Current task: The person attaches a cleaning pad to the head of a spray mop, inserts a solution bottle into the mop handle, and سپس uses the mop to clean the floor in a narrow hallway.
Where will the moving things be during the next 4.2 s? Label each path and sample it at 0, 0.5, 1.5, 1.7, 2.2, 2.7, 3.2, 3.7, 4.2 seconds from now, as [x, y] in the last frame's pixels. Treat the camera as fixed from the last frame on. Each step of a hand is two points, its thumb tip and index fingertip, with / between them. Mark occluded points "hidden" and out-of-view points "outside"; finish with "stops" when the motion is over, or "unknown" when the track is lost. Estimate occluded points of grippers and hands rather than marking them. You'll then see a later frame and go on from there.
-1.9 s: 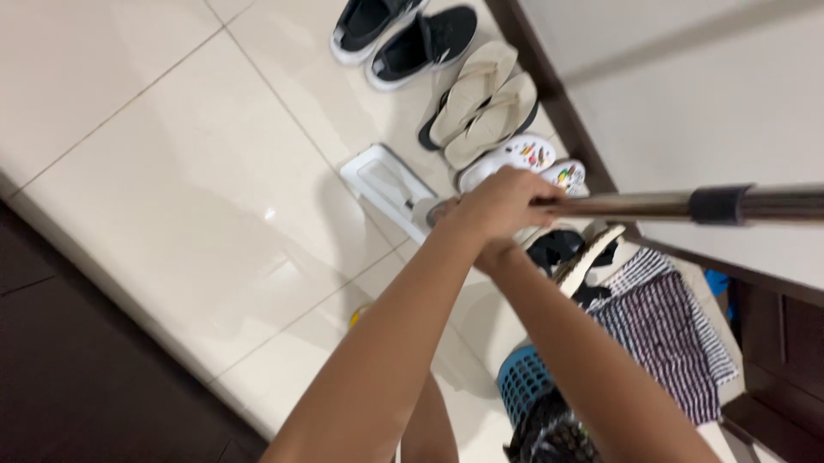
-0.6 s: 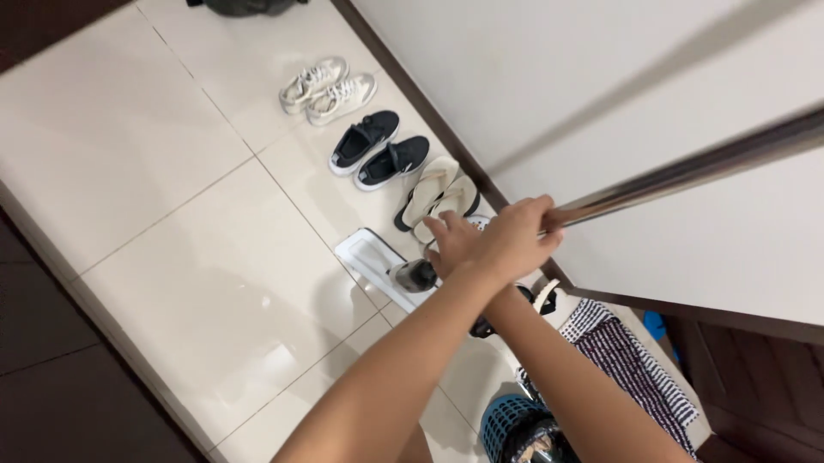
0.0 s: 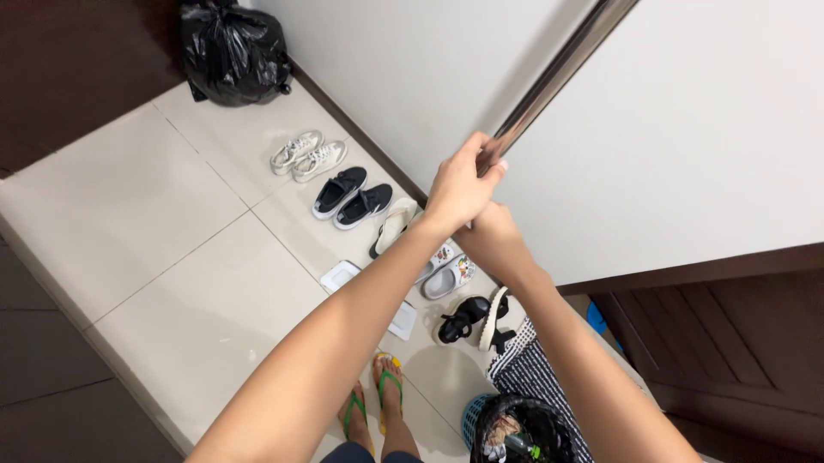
spray mop with white handle and flat head: [487, 161] [463, 179] [454, 258] [433, 292] [408, 367] [411, 369] [436, 400] [415, 411] [331, 380]
left hand: [502, 164]/[491, 153] [472, 195]/[458, 182] [432, 261]/[429, 219] [397, 281]/[401, 260] [424, 332]/[421, 315] [447, 374]/[466, 345] [448, 365]/[460, 348] [427, 346]/[434, 325] [360, 335]/[340, 314]
right hand: [455, 223]/[455, 212] [509, 161]/[496, 155] [582, 160]/[520, 232] [552, 231]/[517, 308] [502, 322]/[464, 338] [572, 302]/[538, 325] outside/[574, 402] outside/[603, 442] outside/[465, 419]

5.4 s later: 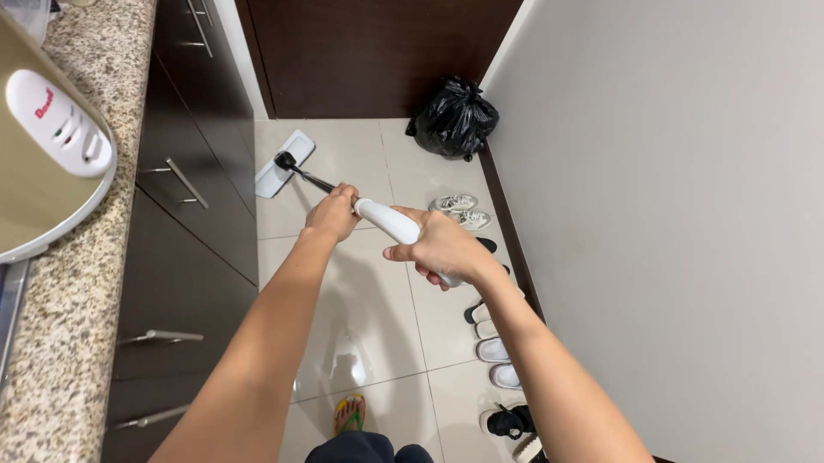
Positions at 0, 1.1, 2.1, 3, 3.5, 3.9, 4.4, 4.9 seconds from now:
spray mop with white handle and flat head: [330, 189] [367, 222] [463, 235] [448, 166] [425, 164] [391, 164] [343, 170] [353, 205]
left hand: [359, 213]/[354, 199] [387, 254]/[382, 227] [464, 262]/[466, 234] [462, 193]/[464, 194] [443, 187]/[443, 191] [413, 186]/[413, 189] [365, 195]/[369, 198] [381, 223]/[378, 229]
right hand: [389, 257]/[386, 213] [466, 302]/[432, 247] [569, 325]/[534, 281] [553, 208]/[525, 193] [532, 205]/[500, 179] [505, 195]/[467, 171] [456, 196]/[423, 182] [467, 243]/[434, 230]

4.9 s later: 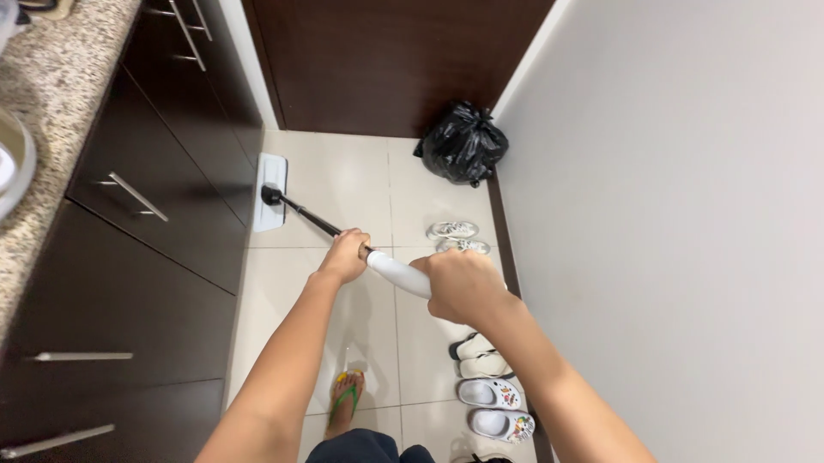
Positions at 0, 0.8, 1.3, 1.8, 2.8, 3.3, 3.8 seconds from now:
spray mop with white handle and flat head: [333, 231] [452, 300] [429, 324] [338, 331] [308, 436] outside outside
left hand: [368, 249]/[365, 255] [473, 305]/[478, 306] [470, 320]/[471, 321] [387, 327]/[389, 329] [356, 420]/[347, 428] outside outside
right hand: [446, 291]/[412, 272] [609, 421]/[562, 380] outside/[558, 400] outside/[447, 422] outside outside outside

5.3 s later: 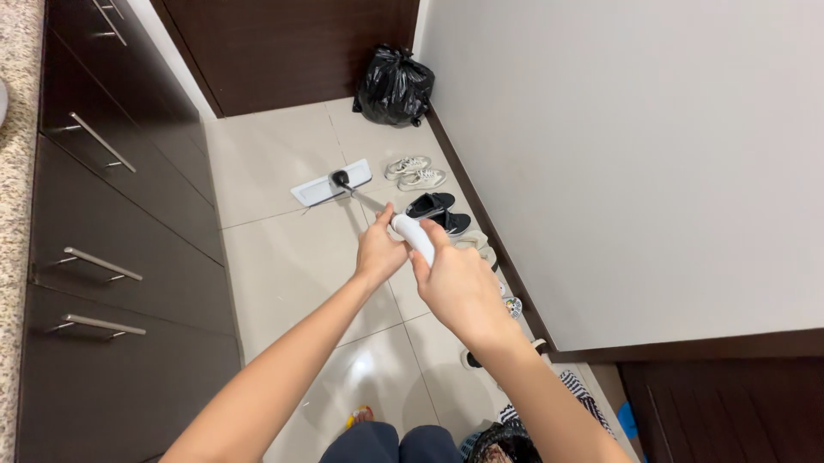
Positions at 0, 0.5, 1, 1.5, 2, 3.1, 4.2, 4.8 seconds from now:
spray mop with white handle and flat head: [377, 208] [365, 166] [409, 147] [448, 128] [438, 102] [435, 112] [394, 127] [328, 132]
left hand: [418, 238]/[386, 204] [397, 197]/[369, 167] [442, 182]/[411, 151] [499, 172]/[466, 142] [483, 144]/[458, 118] [467, 151]/[467, 144] [438, 157]/[442, 155] [360, 161]/[362, 161]
right hand: [417, 256]/[425, 223] [389, 203]/[395, 171] [452, 175]/[448, 156] [504, 146]/[507, 137] [484, 108]/[487, 108] [488, 157]/[486, 147] [490, 172]/[469, 152] [396, 177]/[389, 167]

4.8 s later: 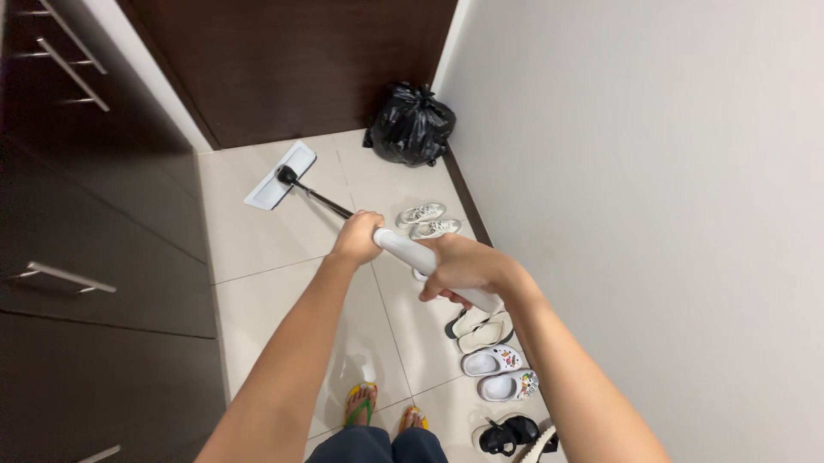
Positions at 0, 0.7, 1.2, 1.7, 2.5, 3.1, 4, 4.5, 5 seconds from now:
spray mop with white handle and flat head: [346, 213] [289, 211] [331, 233] [405, 281] [416, 384] outside outside outside [174, 394]
left hand: [379, 236]/[381, 235] [324, 244]/[326, 232] [362, 264]/[359, 234] [422, 309]/[424, 286] [433, 389]/[433, 372] outside outside outside [241, 405]/[216, 361]
right hand: [424, 298]/[416, 274] [338, 293]/[338, 272] [401, 317]/[404, 294] [482, 405]/[476, 376] outside outside outside outside outside

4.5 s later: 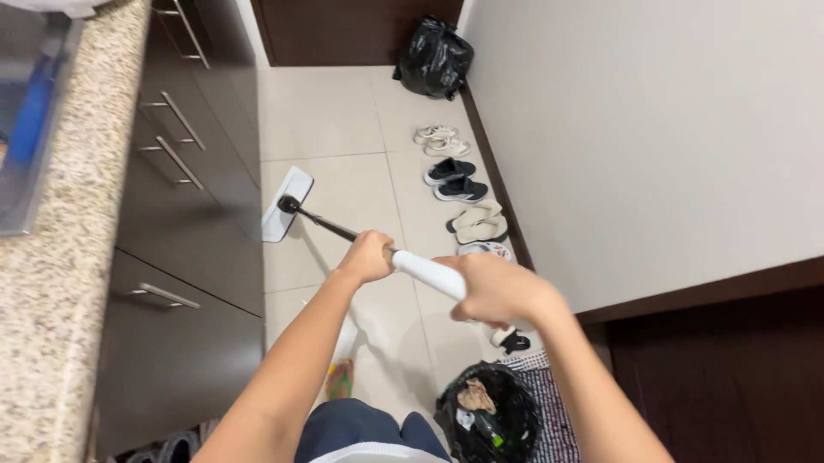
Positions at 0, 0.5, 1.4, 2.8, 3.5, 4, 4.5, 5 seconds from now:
spray mop with white handle and flat head: [352, 237] [270, 184] [318, 164] [464, 287] [450, 374] outside outside outside
left hand: [386, 253]/[386, 256] [303, 228]/[287, 195] [363, 201]/[337, 170] [491, 303]/[488, 288] [484, 381]/[482, 374] outside outside outside
right hand: [458, 316]/[427, 267] [315, 250]/[307, 226] [384, 207]/[374, 192] [549, 395]/[549, 335] outside outside outside outside

